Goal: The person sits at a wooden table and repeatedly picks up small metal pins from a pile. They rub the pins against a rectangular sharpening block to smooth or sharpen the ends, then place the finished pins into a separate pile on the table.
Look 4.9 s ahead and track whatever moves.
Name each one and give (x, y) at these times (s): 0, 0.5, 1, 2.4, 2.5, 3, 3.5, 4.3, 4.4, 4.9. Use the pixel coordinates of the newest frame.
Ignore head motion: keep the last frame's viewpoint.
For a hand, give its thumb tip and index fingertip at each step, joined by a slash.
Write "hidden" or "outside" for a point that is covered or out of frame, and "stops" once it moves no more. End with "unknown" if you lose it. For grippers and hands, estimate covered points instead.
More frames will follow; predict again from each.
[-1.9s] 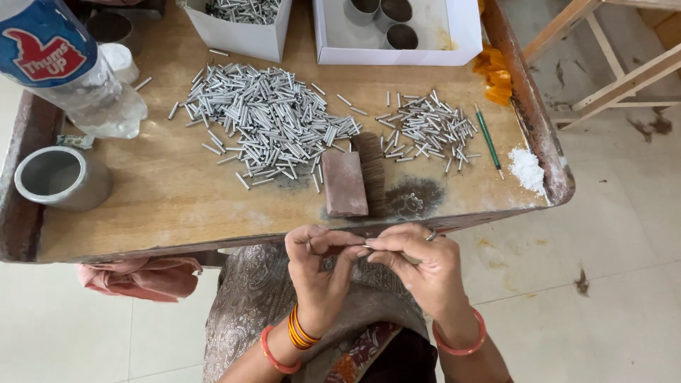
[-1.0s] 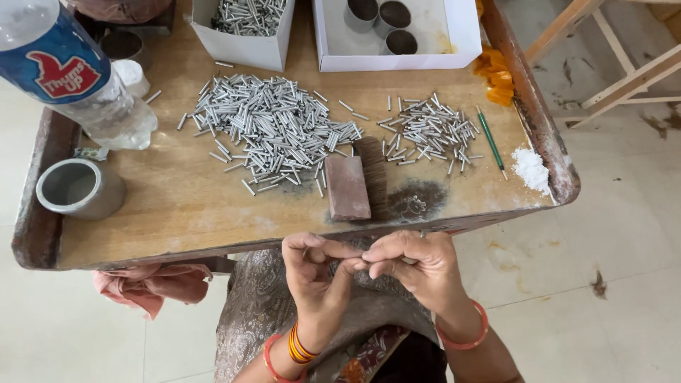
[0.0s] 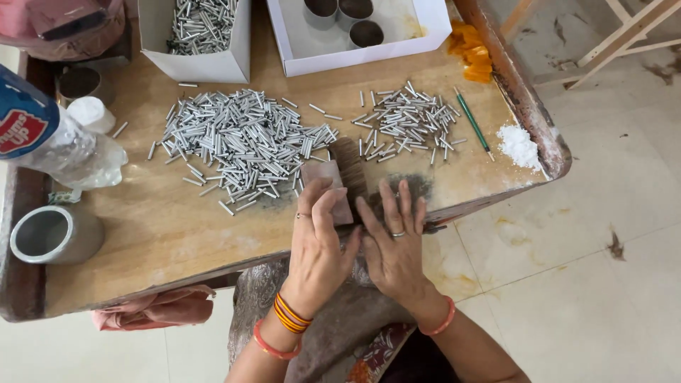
small metal pin: hidden hidden hidden hidden hidden hidden (363, 250) (354, 252) (349, 254) (354, 261)
left hand: (357, 229)/(338, 188) (346, 223)/(342, 196) (361, 211)/(357, 196) (350, 259)/(331, 229) (347, 260)/(333, 232) (249, 205)/(243, 204) (358, 255)/(346, 237) (342, 252)/(309, 244) (342, 253)/(308, 243) (342, 259)/(306, 246)
right hand: (366, 234)/(363, 198) (378, 210)/(376, 189) (369, 214)/(368, 199) (358, 279)/(364, 258) (357, 276)/(359, 262) (394, 203)/(394, 201) (378, 246)/(377, 244) (363, 261)/(359, 241) (359, 261)/(356, 248) (358, 272)/(357, 257)

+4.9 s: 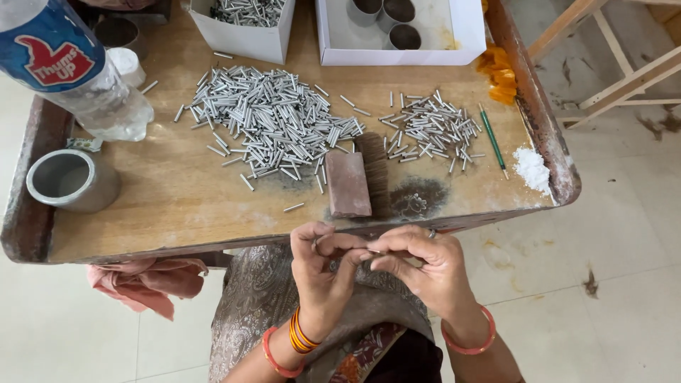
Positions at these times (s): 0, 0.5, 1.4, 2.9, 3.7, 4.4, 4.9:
small metal pin: (372, 251) (375, 234) hidden hidden hidden hidden hidden
small metal pin: (294, 206) (294, 206) (294, 206) (294, 206) (350, 218) (379, 244) (366, 246)
left hand: (359, 249)/(326, 232) (361, 235)/(338, 220) (380, 184)/(384, 161) (384, 245)/(366, 210) (336, 223)/(335, 215) (371, 245)/(337, 224) (360, 244)/(325, 224)
right hand: (375, 263)/(378, 247) (386, 235)/(383, 225) (393, 184)/(391, 171) (385, 264)/(396, 248) (405, 223)/(404, 221) (392, 241)/(397, 237) (374, 254)/(376, 243)

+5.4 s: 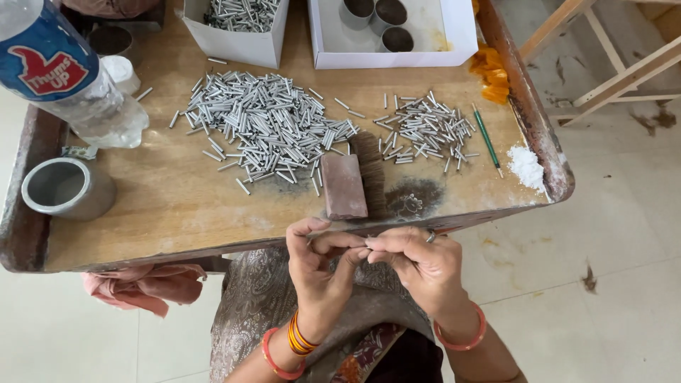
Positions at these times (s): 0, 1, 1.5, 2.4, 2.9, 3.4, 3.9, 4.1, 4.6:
small metal pin: hidden hidden hidden hidden hidden (294, 180) (379, 243) (379, 242) (368, 243)
left hand: (363, 249)/(327, 224) (369, 193)/(371, 174) (373, 193)/(371, 183) (391, 251)/(371, 210) (351, 240)/(342, 220) (286, 182)/(287, 179) (372, 247)/(346, 214) (374, 247)/(338, 217) (359, 242)/(325, 225)
right hand: (378, 253)/(375, 242) (383, 191)/(380, 178) (397, 192)/(401, 183) (391, 259)/(396, 249) (382, 243)/(384, 239) (408, 200)/(406, 197) (396, 241)/(394, 236) (393, 242)/(393, 238) (376, 252)/(380, 231)

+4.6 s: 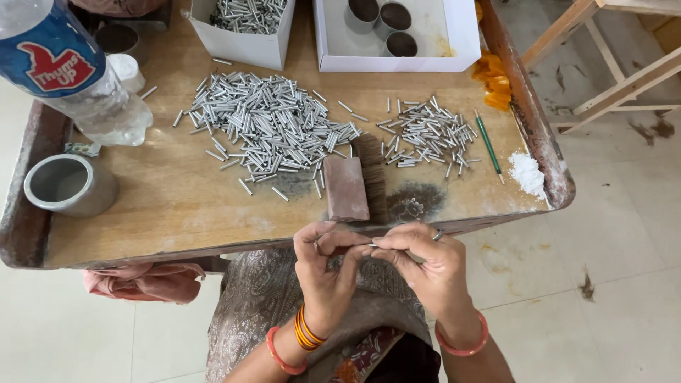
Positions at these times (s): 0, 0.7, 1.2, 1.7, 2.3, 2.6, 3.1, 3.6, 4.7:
small metal pin: (371, 245) (367, 249) (363, 253) (360, 253) (347, 236) (353, 234) hidden hidden hidden
left hand: (362, 244)/(329, 226) (358, 250)/(327, 225) (360, 255)/(326, 233) (355, 253)/(321, 240) (343, 238)/(319, 223) (352, 240)/(326, 225) (381, 216)/(369, 176) (381, 201)/(381, 180) (372, 249)/(367, 225)
right hand: (378, 254)/(384, 233) (380, 267)/(381, 224) (374, 262)/(376, 253) (369, 265)/(372, 254) (361, 289)/(384, 226) (366, 264)/(375, 225) (428, 189)/(419, 153) (393, 198)/(389, 186) (412, 236)/(416, 227)

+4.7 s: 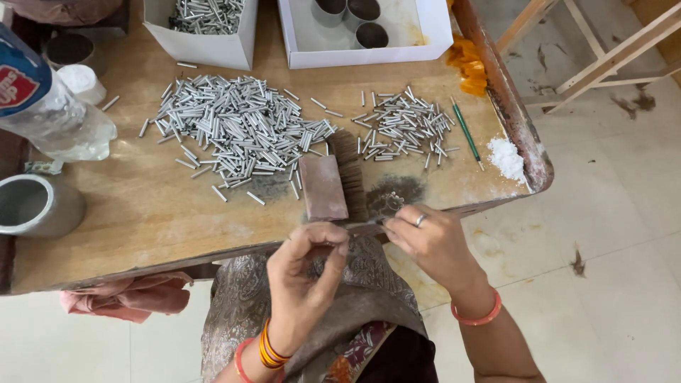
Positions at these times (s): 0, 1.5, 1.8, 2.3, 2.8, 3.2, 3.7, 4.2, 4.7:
small metal pin: (255, 198) hidden (360, 240) (356, 244) (343, 248) (351, 251) (350, 244) hidden hidden
left hand: (347, 250)/(339, 228) (279, 213)/(279, 208) (353, 248)/(343, 227) (347, 246)/(310, 223) (337, 249)/(300, 227) (340, 255)/(301, 229) (343, 254)/(354, 245) (354, 252)/(360, 255) (346, 248)/(347, 263)
right hand: (388, 234)/(390, 224) (383, 214)/(381, 212) (377, 240)/(374, 236) (370, 241)/(373, 236) (353, 256)/(351, 245) (352, 263)/(349, 248) (368, 248)/(366, 235) (360, 250)/(364, 246) (363, 255)/(363, 244)

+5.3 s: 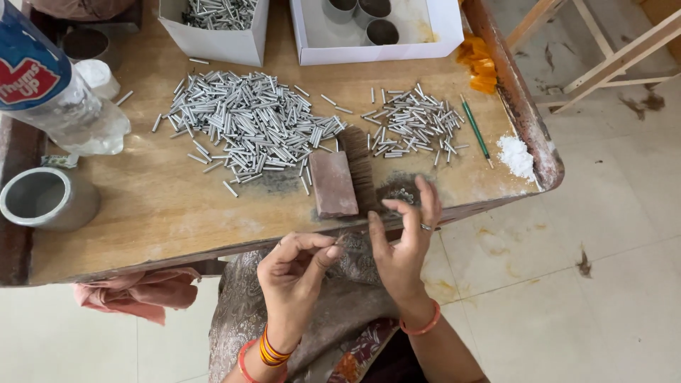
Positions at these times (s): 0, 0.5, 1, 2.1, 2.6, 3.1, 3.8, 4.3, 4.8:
small metal pin: (337, 243) (356, 250) (355, 251) hidden hidden hidden hidden hidden hidden
left hand: (330, 249)/(329, 242) (351, 252)/(336, 234) (349, 252)/(330, 240) (362, 215)/(352, 178) (364, 214)/(366, 188) (371, 212)/(367, 201) (358, 249)/(355, 230) (368, 247)/(352, 216) (280, 203)/(279, 198)
right hand: (374, 216)/(385, 211) (366, 257)/(367, 249) (354, 271)/(382, 237) (420, 198)/(406, 157) (379, 212)/(373, 199) (376, 214)/(381, 204) (402, 229)/(404, 220) (370, 268)/(380, 251) (398, 212)/(396, 210)

